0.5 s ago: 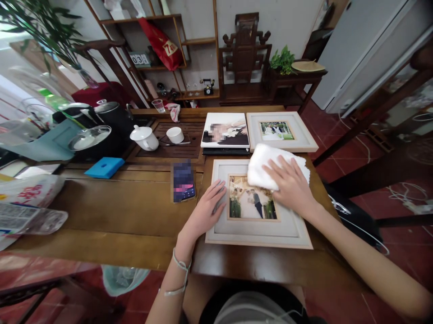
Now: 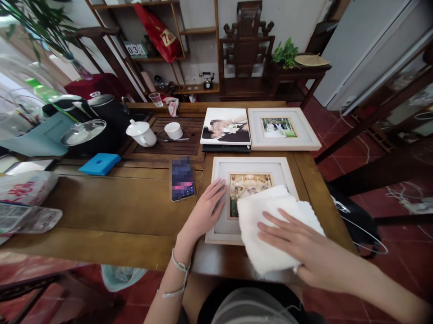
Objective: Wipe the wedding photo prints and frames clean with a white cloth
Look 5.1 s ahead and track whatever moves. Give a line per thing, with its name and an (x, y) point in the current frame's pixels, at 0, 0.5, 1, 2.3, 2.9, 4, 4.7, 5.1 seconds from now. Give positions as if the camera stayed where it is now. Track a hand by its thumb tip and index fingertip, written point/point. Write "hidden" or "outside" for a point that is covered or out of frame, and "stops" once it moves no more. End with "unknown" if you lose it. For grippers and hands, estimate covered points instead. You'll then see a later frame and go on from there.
white folded cloth: (277, 227) (281, 171) (284, 214) (297, 181) (280, 172) (259, 213) (240, 160) (276, 161)
right hand: (303, 255)/(259, 233) (274, 191)/(254, 172) (287, 244)/(255, 221) (289, 200)/(271, 186) (267, 181)/(254, 169) (254, 227)/(236, 224) (233, 173)/(221, 167) (270, 173)/(256, 167)

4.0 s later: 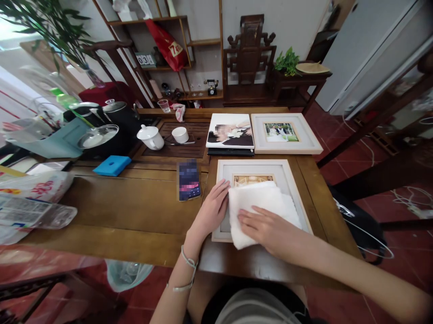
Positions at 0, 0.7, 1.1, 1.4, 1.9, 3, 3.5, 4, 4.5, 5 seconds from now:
white folded cloth: (262, 212) (244, 162) (279, 164) (295, 171) (291, 182) (295, 218) (287, 201) (291, 179) (270, 232) (291, 172)
left hand: (227, 198)/(236, 186) (229, 199)/(236, 186) (228, 200)/(236, 187) (231, 199)/(237, 191) (236, 200)/(239, 185) (235, 202)/(239, 184) (236, 202)/(239, 185) (232, 196)/(240, 185) stops
right hand: (258, 225)/(240, 223) (237, 174)/(226, 169) (273, 175)/(259, 169) (290, 185)/(273, 173) (287, 201)/(269, 187) (295, 234)/(265, 217) (281, 219)/(261, 203) (276, 191)/(266, 178) (255, 247)/(241, 232) (286, 186)/(271, 173)

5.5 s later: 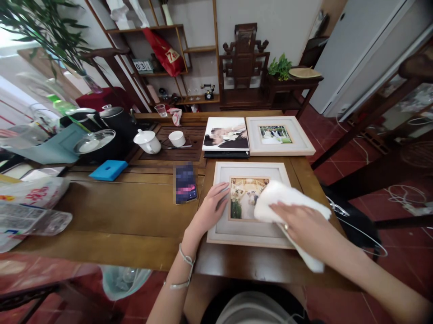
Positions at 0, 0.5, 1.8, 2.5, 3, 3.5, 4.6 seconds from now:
white folded cloth: (291, 214) (269, 219) (283, 174) (263, 158) (243, 166) (289, 181) (277, 236)
right hand: (293, 222)/(271, 212) (253, 230)/(242, 221) (291, 193)/(271, 176) (278, 170)/(255, 156) (246, 180)/(226, 174) (289, 200)/(264, 188) (310, 248)/(267, 234)

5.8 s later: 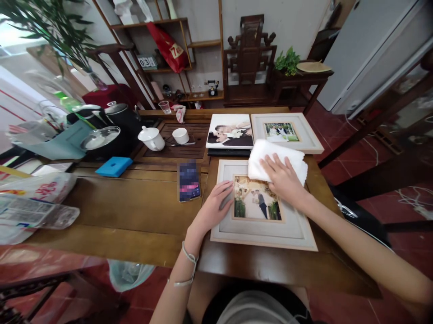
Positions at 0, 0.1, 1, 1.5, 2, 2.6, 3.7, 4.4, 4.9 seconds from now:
white folded cloth: (277, 164) (275, 171) (275, 185) (273, 182) (266, 238) (287, 166) (279, 229) (267, 193) (258, 180)
right hand: (274, 181)/(261, 162) (273, 190)/(257, 172) (271, 202)/(257, 184) (270, 203)/(257, 186) (255, 254)/(242, 240) (285, 182)/(270, 169) (296, 252)/(255, 230) (260, 211)/(246, 193) unknown

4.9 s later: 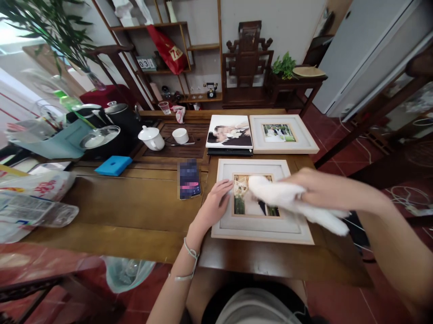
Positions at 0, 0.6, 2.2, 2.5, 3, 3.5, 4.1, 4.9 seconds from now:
white folded cloth: (256, 177) (246, 164) (286, 236) (283, 171) (273, 210) (272, 175) (270, 185) (268, 216)

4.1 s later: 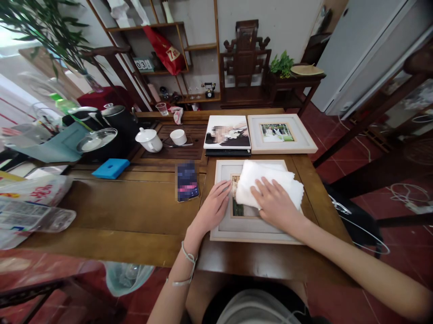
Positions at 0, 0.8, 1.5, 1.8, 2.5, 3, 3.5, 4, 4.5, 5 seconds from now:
white folded cloth: (269, 185) (267, 217) (251, 230) (255, 231) (294, 175) (301, 219) (273, 171) (268, 169) (268, 171) (251, 160)
right hand: (263, 204)/(252, 188) (252, 233)/(238, 220) (228, 253)/(218, 233) (229, 254)/(221, 235) (296, 189)/(273, 181) (302, 245)/(270, 226) (254, 179)/(247, 175) (251, 178)/(246, 176) (253, 173)/(247, 170) (239, 170)/(233, 167)

